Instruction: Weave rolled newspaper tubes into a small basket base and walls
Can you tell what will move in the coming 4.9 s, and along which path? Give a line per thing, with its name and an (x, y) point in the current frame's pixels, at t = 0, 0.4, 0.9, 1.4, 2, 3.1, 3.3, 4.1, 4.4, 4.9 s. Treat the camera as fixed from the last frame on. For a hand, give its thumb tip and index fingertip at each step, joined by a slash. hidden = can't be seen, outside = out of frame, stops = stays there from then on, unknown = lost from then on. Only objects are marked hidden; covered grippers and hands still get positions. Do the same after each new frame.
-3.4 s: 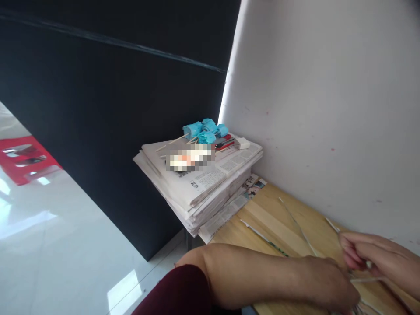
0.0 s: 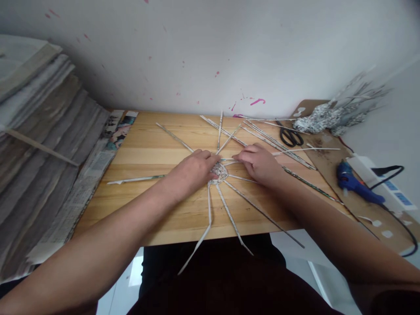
left hand: (215, 173)/(220, 161) (215, 175)/(221, 159) (215, 174)/(219, 163) (216, 173)/(219, 164) (214, 174)/(222, 148) (215, 173)/(222, 149) (215, 174)/(221, 149) (216, 174)/(218, 163) stops
right hand: (242, 158)/(231, 161) (242, 161)/(233, 161) (240, 163)/(233, 161) (238, 165)/(232, 161) (239, 167)/(233, 166) (240, 163)/(238, 164) (242, 161)/(239, 162) (244, 160)/(241, 162) (241, 164)/(239, 166) (241, 165)/(237, 166)

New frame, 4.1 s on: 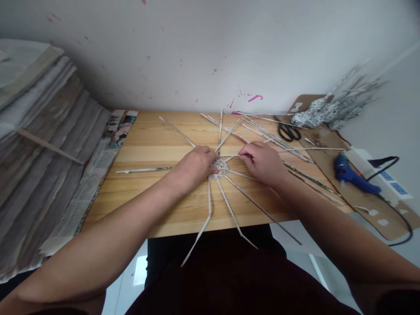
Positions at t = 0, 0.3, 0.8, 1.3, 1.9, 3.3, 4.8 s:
right hand: (243, 155)/(240, 157) (241, 159)/(238, 161) (240, 160)/(236, 161) (240, 161)/(238, 163) (251, 158)/(248, 161) (233, 161)/(230, 169) (240, 171)/(232, 168)

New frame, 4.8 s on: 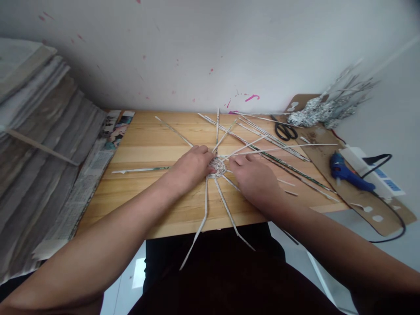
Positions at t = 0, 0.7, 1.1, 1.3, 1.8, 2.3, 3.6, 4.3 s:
right hand: (238, 170)/(230, 168) (242, 162)/(230, 160) (239, 168)/(228, 165) (240, 166)/(230, 163) (240, 160)/(228, 161) (238, 166)/(227, 161) (237, 166)/(227, 163) (239, 159)/(228, 158)

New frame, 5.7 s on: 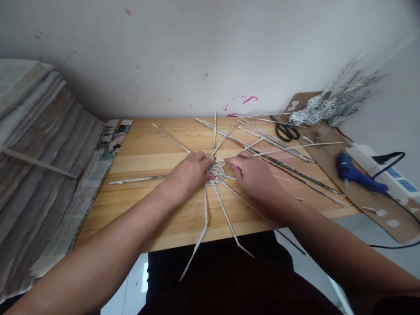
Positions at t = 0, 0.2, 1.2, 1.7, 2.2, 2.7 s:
right hand: (235, 165)/(225, 163) (234, 166)/(224, 164) (244, 167)/(231, 162) (237, 176)/(229, 168) (246, 166)/(236, 162) (241, 175)/(232, 170)

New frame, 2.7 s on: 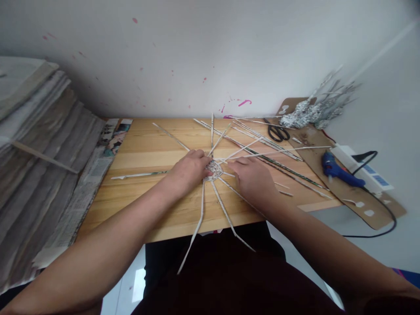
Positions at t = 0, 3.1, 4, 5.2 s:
left hand: (210, 171)/(211, 164) (213, 172)/(211, 165) (210, 172)/(211, 162) (208, 174)/(215, 156)
right hand: (237, 171)/(228, 167) (188, 138)/(194, 147) (225, 155)/(222, 158) (221, 152)/(215, 147)

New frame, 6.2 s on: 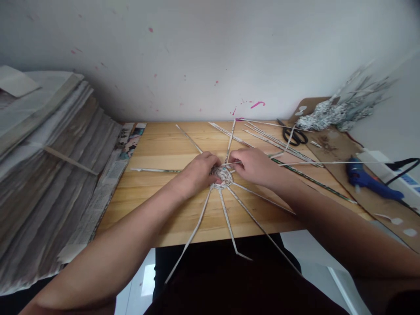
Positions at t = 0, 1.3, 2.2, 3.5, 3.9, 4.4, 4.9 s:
long rolled newspaper tube: (293, 164) (295, 170) (286, 189) (313, 180) (296, 179) (316, 166) (265, 185)
left hand: (218, 180)/(220, 168) (219, 178)/(223, 170) (224, 179)/(230, 165) (224, 179)/(230, 166) (225, 180)/(231, 166) (225, 180)/(229, 167) (225, 180)/(228, 169)
right hand: (234, 164)/(231, 166) (236, 166)/(234, 170) (258, 178)/(257, 182) (252, 169)/(249, 168) (255, 167)/(253, 172) (260, 161)/(254, 162) (258, 182)/(253, 184)

